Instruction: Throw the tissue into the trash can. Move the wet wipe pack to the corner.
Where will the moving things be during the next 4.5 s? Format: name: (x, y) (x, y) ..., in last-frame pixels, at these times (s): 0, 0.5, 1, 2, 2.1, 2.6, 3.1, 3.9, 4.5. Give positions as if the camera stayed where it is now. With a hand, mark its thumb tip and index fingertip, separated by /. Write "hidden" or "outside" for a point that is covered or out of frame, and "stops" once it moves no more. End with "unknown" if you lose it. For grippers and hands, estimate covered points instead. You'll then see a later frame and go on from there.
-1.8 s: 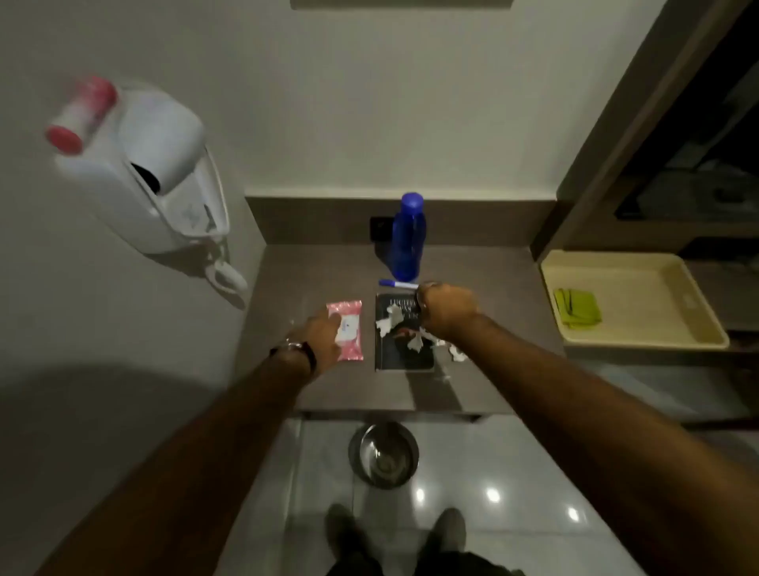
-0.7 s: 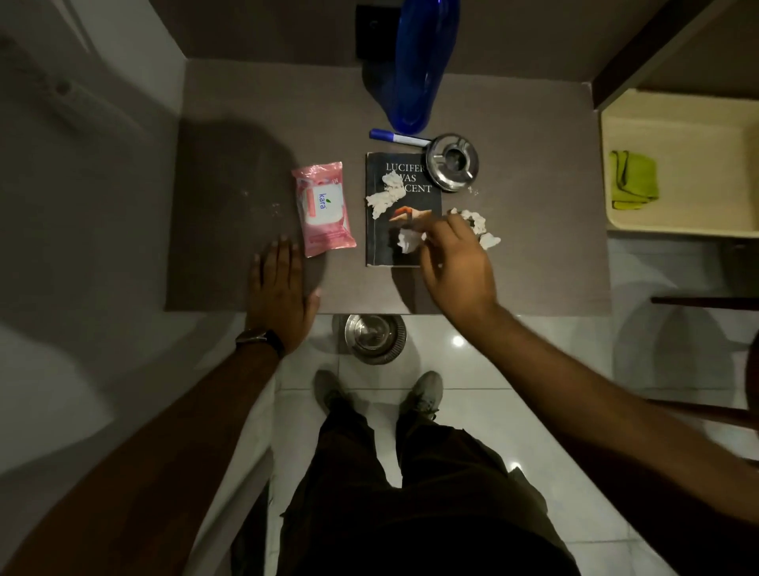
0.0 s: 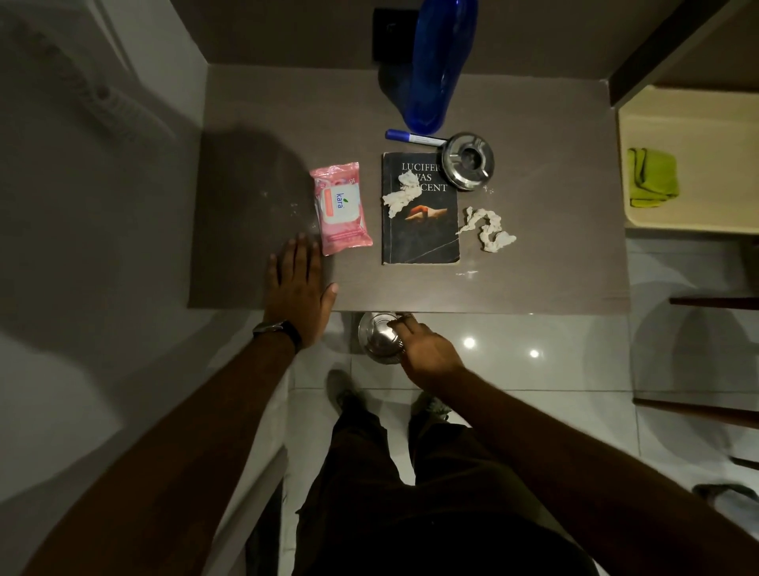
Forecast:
twisted white tissue: (486, 228) (486, 228) (472, 240) hidden hidden hidden hidden hidden hidden
crumpled white tissue: (402, 194) (402, 194) (402, 194) (402, 194) (402, 194) (390, 267) (378, 345) hidden hidden
right hand: (401, 350)/(393, 324) (463, 264)/(469, 244) (486, 237)/(484, 224) (393, 330)/(383, 305) (396, 292)/(387, 275) (399, 235)/(388, 199) (378, 356)/(373, 340) (383, 358)/(378, 348) (352, 229)/(366, 229)

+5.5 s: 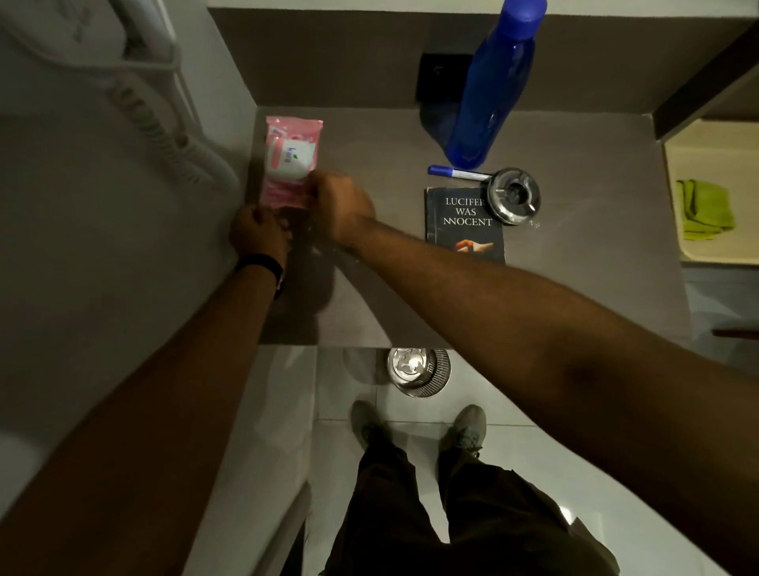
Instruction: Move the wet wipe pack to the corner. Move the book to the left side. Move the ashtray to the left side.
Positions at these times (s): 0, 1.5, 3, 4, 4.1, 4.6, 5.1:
pink wet wipe pack: (291, 163) (279, 151) stops
black paperback book: (466, 235) (467, 242) (280, 281) (272, 269) stops
round steel ashtray: (514, 195) (514, 195) (514, 195) (522, 198) (522, 198) (376, 178) (322, 130)
left hand: (262, 211)/(278, 216) (435, 275)/(430, 281) (247, 320)/(235, 324) (397, 290)/(386, 263) (416, 297)/(409, 270) (412, 324)/(408, 283) (414, 329)/(411, 293)
right hand: (297, 200)/(303, 186) (495, 274)/(509, 272) (319, 320)/(324, 305) (503, 223)/(534, 199) (503, 226)/(526, 206) (370, 212)/(378, 175) (326, 155)/(327, 122)

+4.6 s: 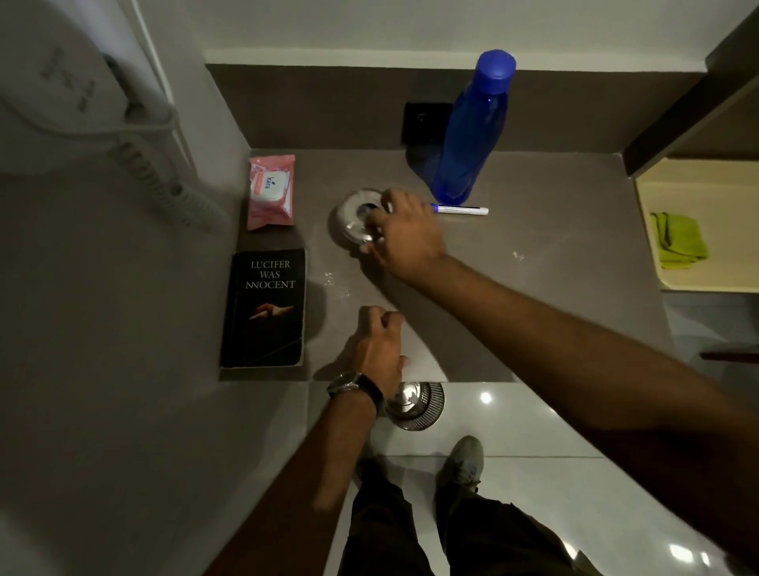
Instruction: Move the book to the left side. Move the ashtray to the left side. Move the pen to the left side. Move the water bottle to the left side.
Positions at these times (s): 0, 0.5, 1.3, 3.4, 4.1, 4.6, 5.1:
round steel ashtray: (364, 217) (314, 172) stops
white pen with blue cap: (457, 210) (457, 210) (447, 208) (330, 198) stops
blue water bottle: (472, 132) (472, 132) (472, 132) (284, 271) (194, 314) (206, 318) (206, 318)
right hand: (359, 249)/(366, 214) (317, 194)/(318, 163) (461, 223)/(469, 203) (291, 331)/(294, 283) (239, 355)/(234, 300) (553, 237)/(555, 228) (668, 246)/(681, 247)

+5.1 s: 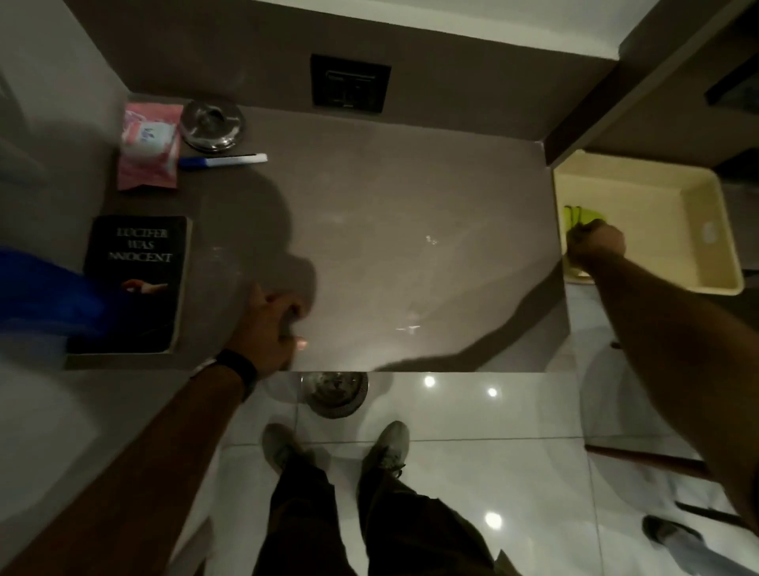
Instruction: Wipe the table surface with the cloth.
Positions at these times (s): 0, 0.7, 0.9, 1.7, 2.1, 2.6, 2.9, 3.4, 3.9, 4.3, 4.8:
yellow-green cloth: (584, 226) (462, 223) (437, 203) (464, 257) (421, 348) (451, 321) (397, 336) (428, 359) (385, 409) (368, 344) (342, 303)
left hand: (296, 344)/(298, 313) (314, 339)/(302, 320) (314, 338)/(302, 319) (314, 335)/(304, 317) (312, 333)/(301, 316) (313, 334)/(310, 314) (327, 360)/(329, 345) (367, 349)/(347, 298) (365, 378)/(380, 352) (282, 365)/(300, 346) (189, 396)/(202, 384)
right hand: (575, 239)/(588, 241) (474, 246)/(481, 240) (428, 227)/(446, 207) (438, 272)/(459, 233) (405, 368)/(397, 328) (410, 327)/(440, 298) (384, 352)/(412, 294) (448, 308)/(451, 331) (431, 277)/(410, 328) (436, 226)/(403, 278) (341, 304)/(363, 306)

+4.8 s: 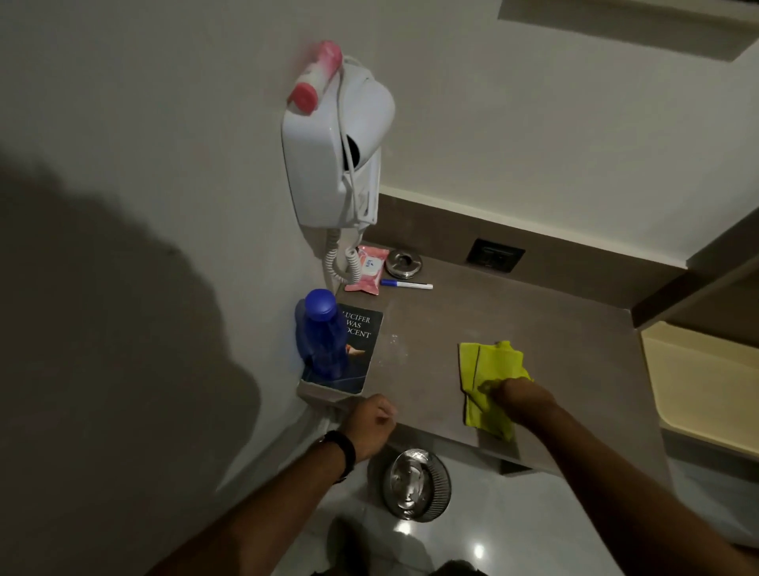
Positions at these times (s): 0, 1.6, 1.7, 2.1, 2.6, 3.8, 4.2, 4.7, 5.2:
yellow-green cloth: (491, 386) hidden (404, 350) (415, 413) (488, 385) (525, 318) (474, 322) (589, 314) (441, 328)
left hand: (387, 423)/(393, 418) (345, 393)/(338, 380) (343, 395)/(339, 382) (341, 396)/(341, 379) (345, 399)/(342, 384) (418, 368)/(410, 356) (411, 371)/(400, 358) (415, 370)/(408, 355) (415, 370)/(407, 356)

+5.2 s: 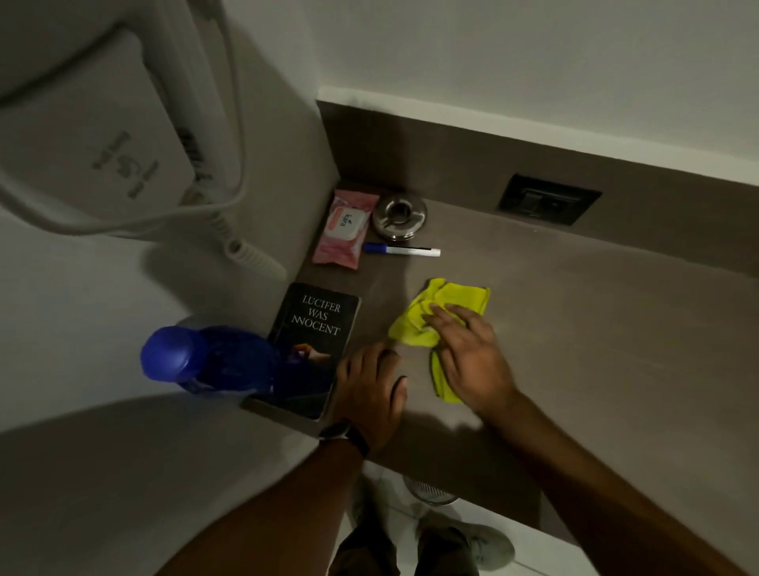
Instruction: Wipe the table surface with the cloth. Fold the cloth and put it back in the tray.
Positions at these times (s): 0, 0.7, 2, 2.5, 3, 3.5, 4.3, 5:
yellow-green cloth: (442, 324) (344, 276) (526, 272) (534, 406) (621, 469) outside outside outside
left hand: (402, 382)/(393, 360) (404, 383)/(379, 353) (400, 382)/(380, 349) (401, 380)/(386, 351) (568, 437)/(590, 439) outside/(746, 508) outside/(689, 501) outside
right hand: (440, 347)/(428, 320) (340, 297)/(335, 277) (517, 305)/(521, 272) (497, 446)/(519, 400) (714, 495)/(627, 440) outside outside outside

